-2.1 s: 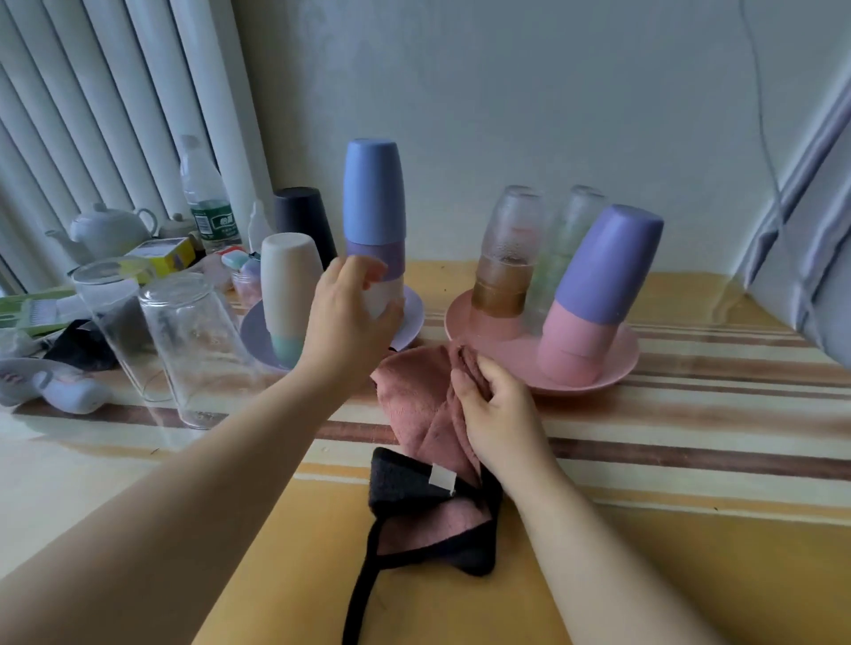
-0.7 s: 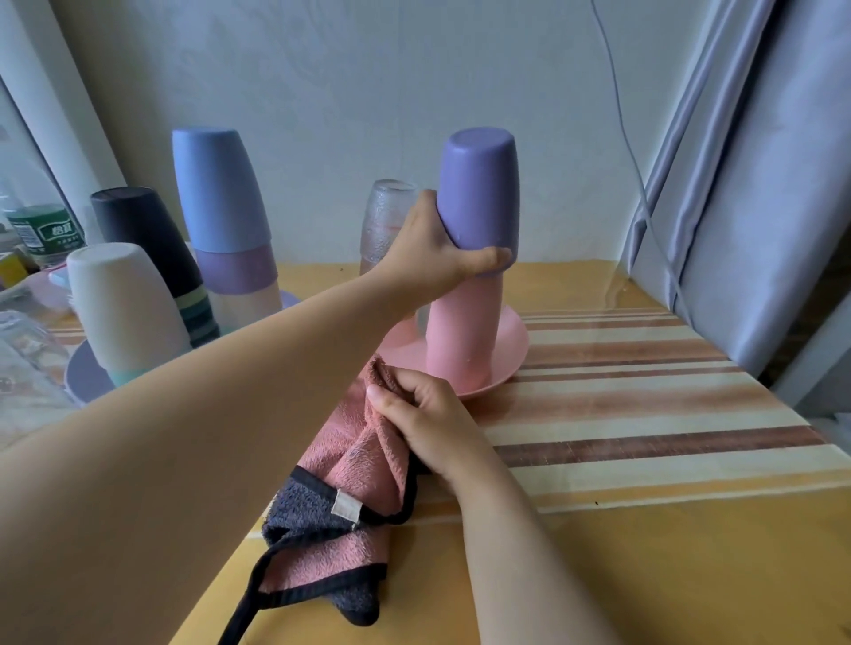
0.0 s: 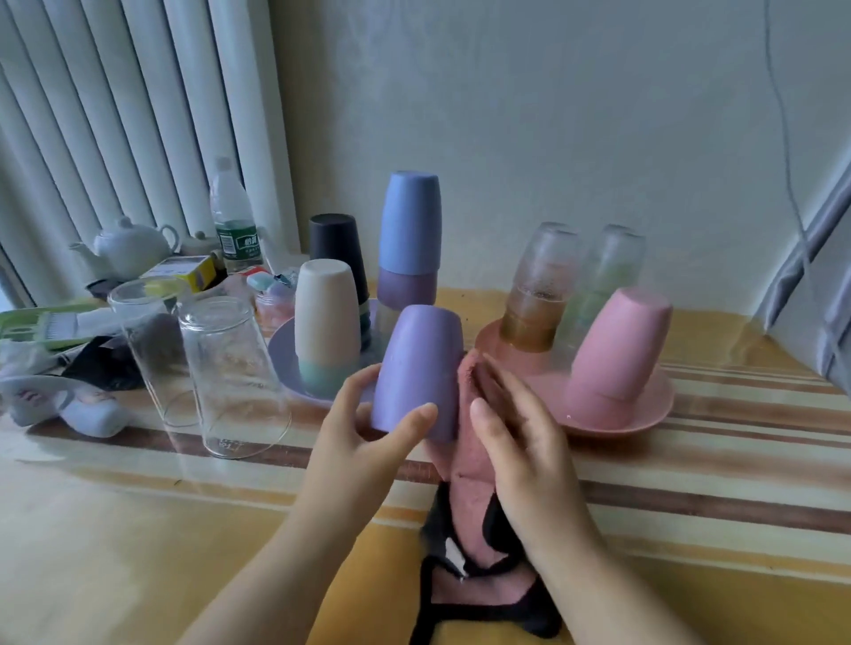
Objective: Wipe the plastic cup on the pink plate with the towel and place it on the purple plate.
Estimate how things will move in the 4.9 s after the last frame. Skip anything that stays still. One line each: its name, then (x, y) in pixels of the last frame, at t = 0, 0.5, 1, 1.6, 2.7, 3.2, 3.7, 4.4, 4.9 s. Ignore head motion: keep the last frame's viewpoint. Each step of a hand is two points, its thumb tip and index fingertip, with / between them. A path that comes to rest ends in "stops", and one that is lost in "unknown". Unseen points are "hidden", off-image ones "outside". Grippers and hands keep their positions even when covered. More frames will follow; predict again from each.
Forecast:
purple plastic cup: (419, 371) (453, 408) (447, 384) (447, 430) (445, 434) (434, 420) (422, 429) (425, 422) (435, 451)
pink towel with black trim: (476, 508) (482, 509) (454, 542) (475, 525) (470, 529) (447, 560) (434, 554) (443, 567) (467, 534)
left hand: (431, 417)/(402, 370) (458, 464)/(460, 404) (405, 406)/(400, 356) (454, 451)/(455, 400) (450, 446)/(458, 420) (407, 404)/(419, 383) (427, 427)/(431, 405) (389, 386)/(395, 393) (428, 438)/(449, 424)
right hand: (466, 403)/(472, 359) (517, 382)/(512, 340) (477, 398)/(454, 384) (503, 381)/(479, 360) (501, 388)/(484, 367) (471, 404)/(439, 392) (462, 429)/(467, 377) (467, 409)/(440, 386) (480, 389)/(463, 371)

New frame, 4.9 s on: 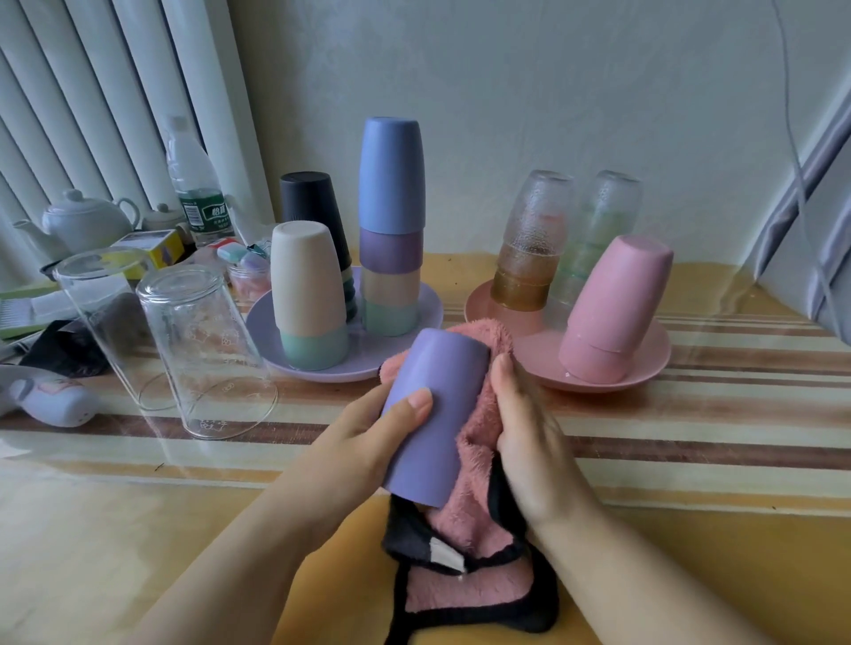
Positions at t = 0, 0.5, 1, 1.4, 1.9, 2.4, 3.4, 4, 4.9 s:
purple plastic cup: (433, 415) (417, 441) (400, 389) (393, 360) (422, 397) (398, 389) (301, 232) stops
pink towel with black trim: (471, 499) (481, 514) (447, 509) (449, 506) (458, 502) (446, 525) (438, 504) (451, 478) (533, 453)
left hand: (426, 402)/(447, 386) (408, 392)/(434, 407) (409, 396)/(404, 349) (367, 347)/(359, 318) (432, 412)/(429, 358) (421, 426)/(388, 350) (330, 249)/(284, 234) (387, 283)/(364, 235) (640, 343)/(589, 283)
right hand: (479, 346)/(457, 332) (488, 366)/(454, 368) (464, 379)/(435, 351) (432, 389)/(421, 360) (469, 366)/(447, 335) (442, 393)/(419, 377) (436, 396)/(420, 392) (463, 378)/(471, 347) (554, 355)/(546, 361)

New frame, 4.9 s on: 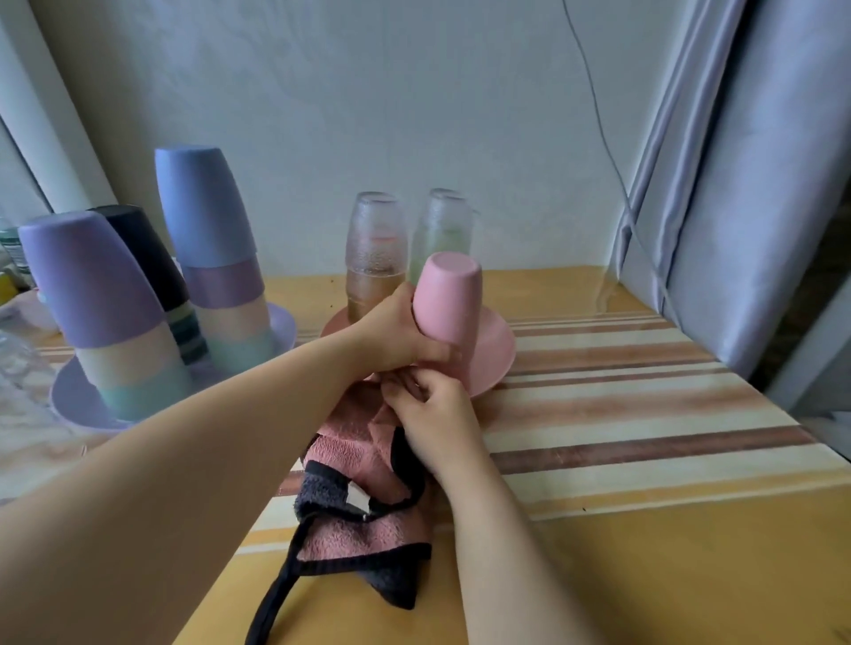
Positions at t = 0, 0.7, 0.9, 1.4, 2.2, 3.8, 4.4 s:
pink plastic cup: (447, 305) (438, 279) (435, 251) (196, 362) (210, 416) (234, 400) (225, 458)
pink towel with black trim: (362, 485) (362, 483) (362, 485) (342, 483) (264, 546) (265, 559) (289, 539)
left hand: (466, 358)/(433, 299) (467, 329)/(428, 271) (464, 306)/(427, 255) (200, 410)/(204, 368) (182, 469)/(241, 413) (167, 409)/(180, 374) (216, 469)/(255, 446)
right hand: (383, 379)/(380, 385) (384, 374)/(378, 380) (383, 365)/(375, 383) (357, 366)/(352, 352) (287, 380)/(251, 391) (292, 381)/(293, 363) (307, 367)/(291, 359)

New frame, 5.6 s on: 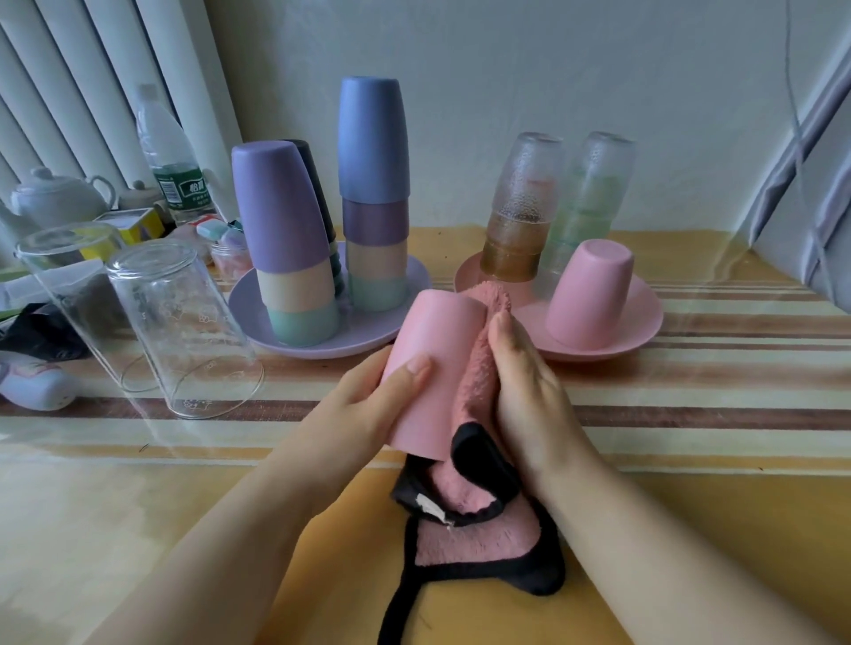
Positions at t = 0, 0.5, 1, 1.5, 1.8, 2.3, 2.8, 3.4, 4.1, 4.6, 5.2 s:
pink plastic cup: (431, 372) (404, 341) (415, 384) (417, 385) (386, 347) (382, 343) (239, 127) (260, 147) stops
pink plastic cup: (589, 294) (589, 294) (589, 294) (589, 294) (589, 294) (589, 294) (589, 294) (589, 294) (589, 294) (589, 294) (595, 252)
pink towel with black trim: (476, 465) (448, 498) (460, 471) (463, 459) (439, 483) (461, 472) (444, 443) (416, 418) (431, 420) (564, 422) (578, 425)
left hand: (432, 360)/(451, 359) (376, 325)/(374, 312) (438, 389)/(436, 352) (444, 381)/(439, 366) (397, 338)/(395, 324) (418, 359)/(377, 313) (285, 136)/(230, 131) (290, 148)/(236, 132) (317, 224)/(295, 163) (545, 309)/(536, 281) (621, 281)/(585, 227)
right hand: (479, 306)/(456, 294) (458, 335)/(439, 318) (473, 326)/(452, 293) (457, 332)/(438, 302) (438, 353)/(418, 335) (455, 363)/(440, 324) (417, 349)/(393, 301) (388, 337)/(367, 292) (405, 332)/(385, 285) (611, 344)/(603, 304) (625, 350)/(617, 315)

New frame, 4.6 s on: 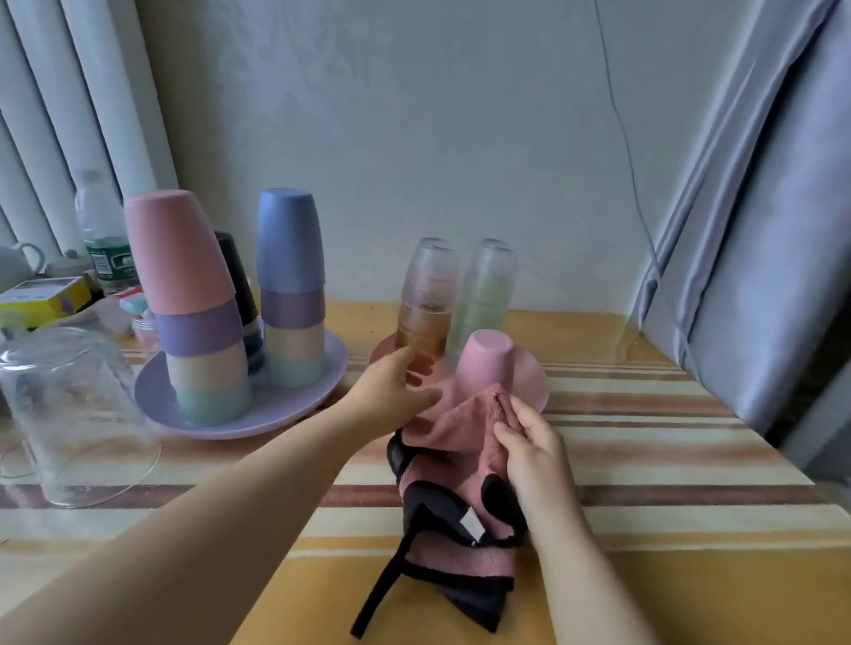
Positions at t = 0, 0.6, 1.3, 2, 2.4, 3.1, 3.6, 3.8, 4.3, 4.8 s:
pink plastic cup: (484, 364) (477, 345) (264, 421) (226, 415) (251, 402) (294, 434) (249, 413) (268, 425) (268, 440) (256, 430)
pink towel with black trim: (452, 503) (468, 505) (304, 517) (272, 528) (267, 517) (339, 527) (267, 538) (278, 526) (307, 537) (255, 538)
left hand: (440, 393)/(435, 366) (498, 371)/(474, 321) (274, 418)/(287, 404) (218, 425)/(250, 400) (229, 404)/(228, 397) (255, 435)/(301, 410) (244, 429)/(245, 403) (274, 444)/(275, 414) (213, 419)/(258, 405) (256, 430)/(268, 422)
right hand: (495, 427)/(489, 389) (509, 432)/(505, 398) (279, 413)/(285, 365) (277, 431)/(276, 395) (281, 429)/(289, 392) (324, 390)/(290, 406) (289, 424)/(306, 379) (311, 418)/(323, 378) (316, 410)/(284, 406) (293, 424)/(312, 386)

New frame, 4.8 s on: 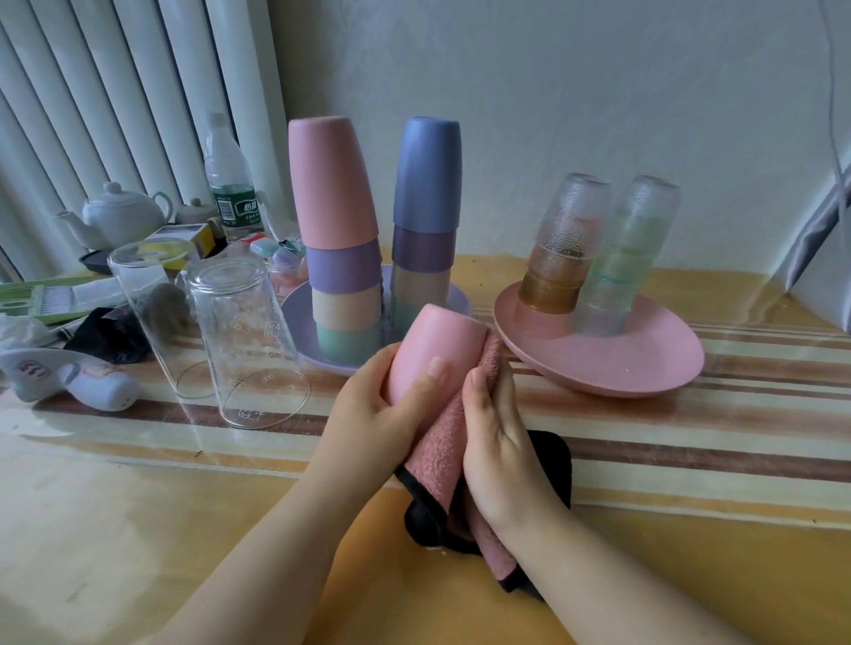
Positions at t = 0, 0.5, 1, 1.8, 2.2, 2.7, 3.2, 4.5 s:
pink plastic cup: (433, 363) (437, 386) (450, 367) (433, 388) (428, 358) (442, 395) (379, 357) (417, 303)
pink towel with black trim: (445, 468) (487, 481) (474, 472) (478, 486) (455, 475) (491, 464) (485, 467) (490, 452)
left hand: (442, 362)/(440, 356) (421, 351)/(448, 351) (440, 357)/(447, 389) (407, 349)/(439, 347) (447, 366)/(434, 334) (463, 404)/(453, 358) (411, 365)/(384, 332) (441, 321)/(389, 301)
right hand: (481, 358)/(487, 321) (486, 344)/(437, 364) (505, 352)/(501, 318) (474, 350)/(430, 353) (478, 358)/(472, 320) (483, 355)/(461, 331) (473, 368)/(463, 337) (492, 382)/(485, 344)

